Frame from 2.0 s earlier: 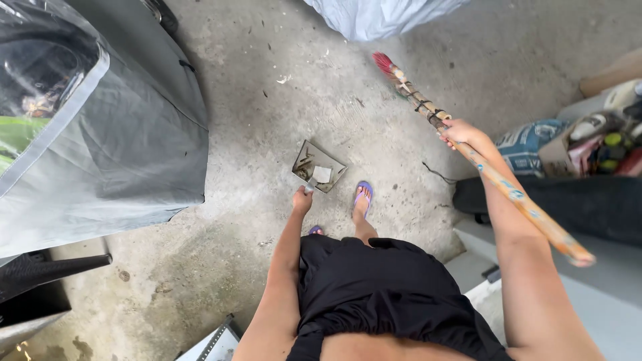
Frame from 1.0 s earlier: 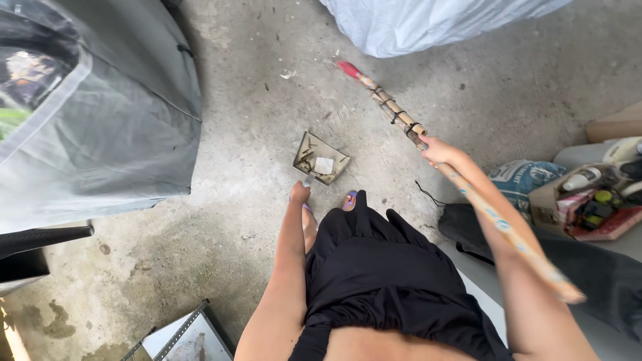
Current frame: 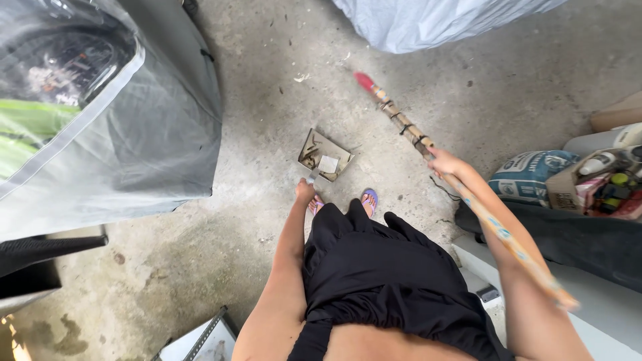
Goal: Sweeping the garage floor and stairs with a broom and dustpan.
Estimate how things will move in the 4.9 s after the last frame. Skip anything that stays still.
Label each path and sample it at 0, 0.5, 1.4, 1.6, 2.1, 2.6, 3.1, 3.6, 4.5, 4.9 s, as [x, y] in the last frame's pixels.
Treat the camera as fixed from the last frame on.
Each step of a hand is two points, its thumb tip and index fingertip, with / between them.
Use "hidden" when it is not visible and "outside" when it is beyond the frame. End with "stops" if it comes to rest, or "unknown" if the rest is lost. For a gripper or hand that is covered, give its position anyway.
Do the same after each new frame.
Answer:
broom with wooden handle and red head: [424, 146] [373, 176] [370, 180] [372, 188] [398, 143] [368, 178] [370, 144] [372, 157] outside [321, 33]
long-handled metal dustpan: [324, 156] [302, 159] [300, 159] [299, 161] [297, 166] [300, 165] [306, 163] [299, 158] [275, 100] [276, 100]
left hand: [314, 179]/[306, 176] [299, 179]/[292, 177] [298, 181]/[292, 179] [298, 182]/[291, 178] [290, 188]/[286, 186] [295, 190]/[289, 185] [300, 193]/[293, 190] [293, 182]/[287, 179] [283, 122]/[277, 125] [283, 131]/[275, 134]
right hand: [427, 168]/[422, 149] [386, 195]/[376, 177] [382, 200]/[373, 182] [385, 208]/[374, 189] [393, 159]/[393, 153] [380, 195]/[369, 178] [376, 166]/[371, 148] [388, 179]/[375, 162] [335, 0]/outside [335, 48]/[326, 39]

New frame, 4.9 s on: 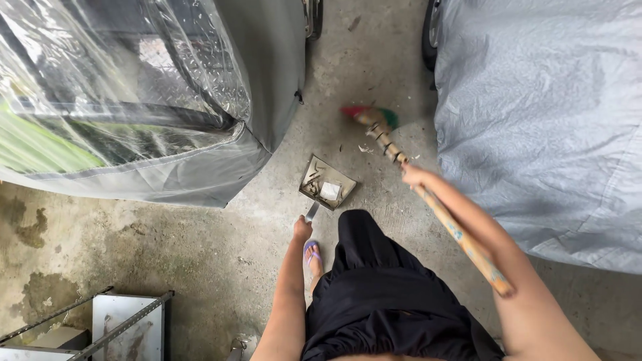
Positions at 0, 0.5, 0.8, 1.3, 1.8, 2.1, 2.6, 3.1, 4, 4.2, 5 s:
broom with wooden handle and red head: [400, 159] [389, 220] [406, 211] [369, 203] [396, 243] [418, 217] [394, 267] [404, 234] [394, 221] [367, 247] [397, 245]
long-handled metal dustpan: [326, 185] [319, 191] [317, 190] [315, 201] [311, 200] [311, 209] [313, 215] [308, 219] [309, 216] [309, 217] [287, 237]
left hand: [314, 216]/[306, 212] [311, 223]/[301, 218] [307, 225]/[296, 218] [304, 229]/[296, 224] [303, 231]/[295, 225] [303, 230]/[296, 223] [300, 235]/[293, 227] [292, 239]/[285, 232] [293, 244]/[284, 238] [293, 244]/[284, 238] [272, 255]/[269, 254]
right hand: [404, 182]/[401, 165] [408, 245]/[393, 224] [420, 246]/[411, 215] [375, 228]/[371, 208] [408, 280]/[399, 248] [413, 243]/[417, 219] [401, 297]/[397, 269] [400, 255]/[400, 242] [394, 247]/[394, 225] [376, 273]/[371, 248] [395, 269]/[398, 248]

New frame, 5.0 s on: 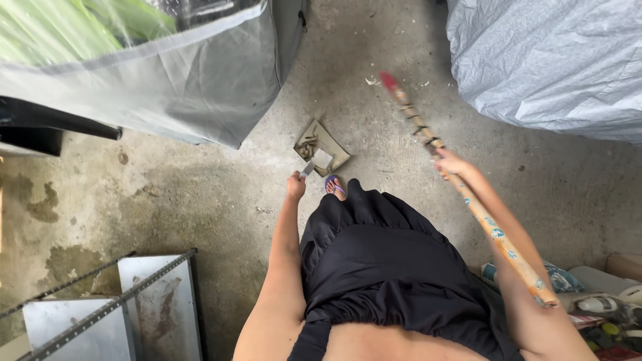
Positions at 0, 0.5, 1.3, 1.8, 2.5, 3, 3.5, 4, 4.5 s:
broom with wooden handle and red head: [433, 144] [400, 182] [363, 180] [326, 161] [289, 191] [298, 161] [291, 221] [281, 235] [277, 211]
long-handled metal dustpan: [320, 149] [313, 172] [287, 206] [254, 219] [222, 236] [221, 244] [222, 252] [225, 251] [224, 256]
left hand: [307, 170]/[303, 170] [305, 186]/[300, 185] [282, 227]/[279, 228] [250, 244]/[247, 243] [221, 262]/[219, 263] [218, 274]/[216, 276] [222, 275]/[221, 276] [220, 276]/[218, 277] [226, 284]/[225, 287]
right hand: [434, 168]/[433, 151] [415, 205]/[400, 187] [377, 199]/[366, 182] [337, 182]/[327, 162] [302, 204]/[293, 192] [308, 182]/[301, 163] [304, 239]/[295, 224] [298, 250]/[285, 235] [292, 226]/[279, 213]

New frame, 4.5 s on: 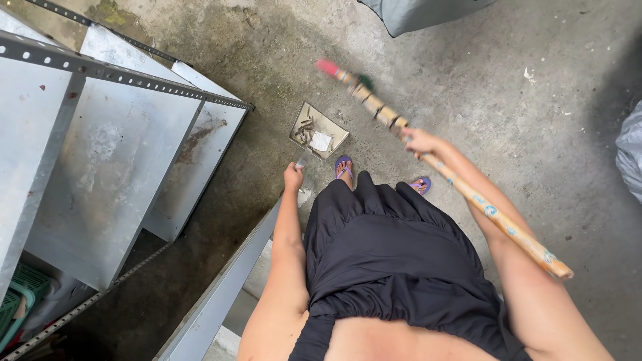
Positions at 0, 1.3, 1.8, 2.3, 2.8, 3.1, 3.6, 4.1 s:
broom with wooden handle and red head: [399, 126] [527, 199] [582, 207] [622, 150] outside outside outside outside
long-handled metal dustpan: [318, 131] [432, 122] [512, 120] [557, 77] [583, 22] [603, 2] outside outside
left hand: [303, 158]/[298, 160] [403, 130]/[397, 127] [474, 119]/[467, 120] [529, 72]/[522, 72] [567, 25]/[557, 27] [586, 4]/[575, 9] outside [616, 9]/[606, 4]
right hand: [406, 149]/[396, 129] [515, 217]/[524, 198] [570, 217]/[568, 208] [607, 160]/[608, 155] outside outside outside outside

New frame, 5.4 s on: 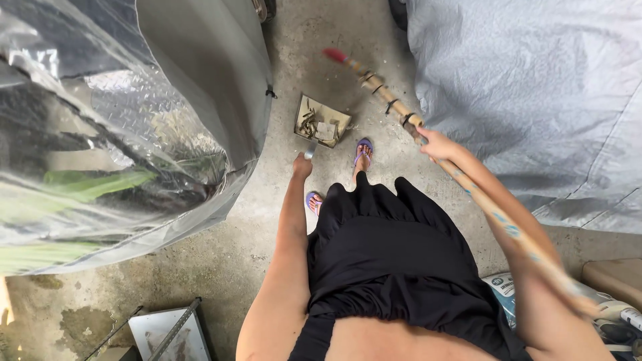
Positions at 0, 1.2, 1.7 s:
broom with wooden handle and red head: [412, 124] [359, 141] [386, 164]
long-handled metal dustpan: [321, 122] [313, 143] [314, 142]
left hand: [311, 154]/[306, 149] [302, 183]/[297, 177] [306, 180]/[298, 175]
right hand: [419, 152]/[412, 127] [369, 163]/[363, 147] [406, 191]/[391, 168]

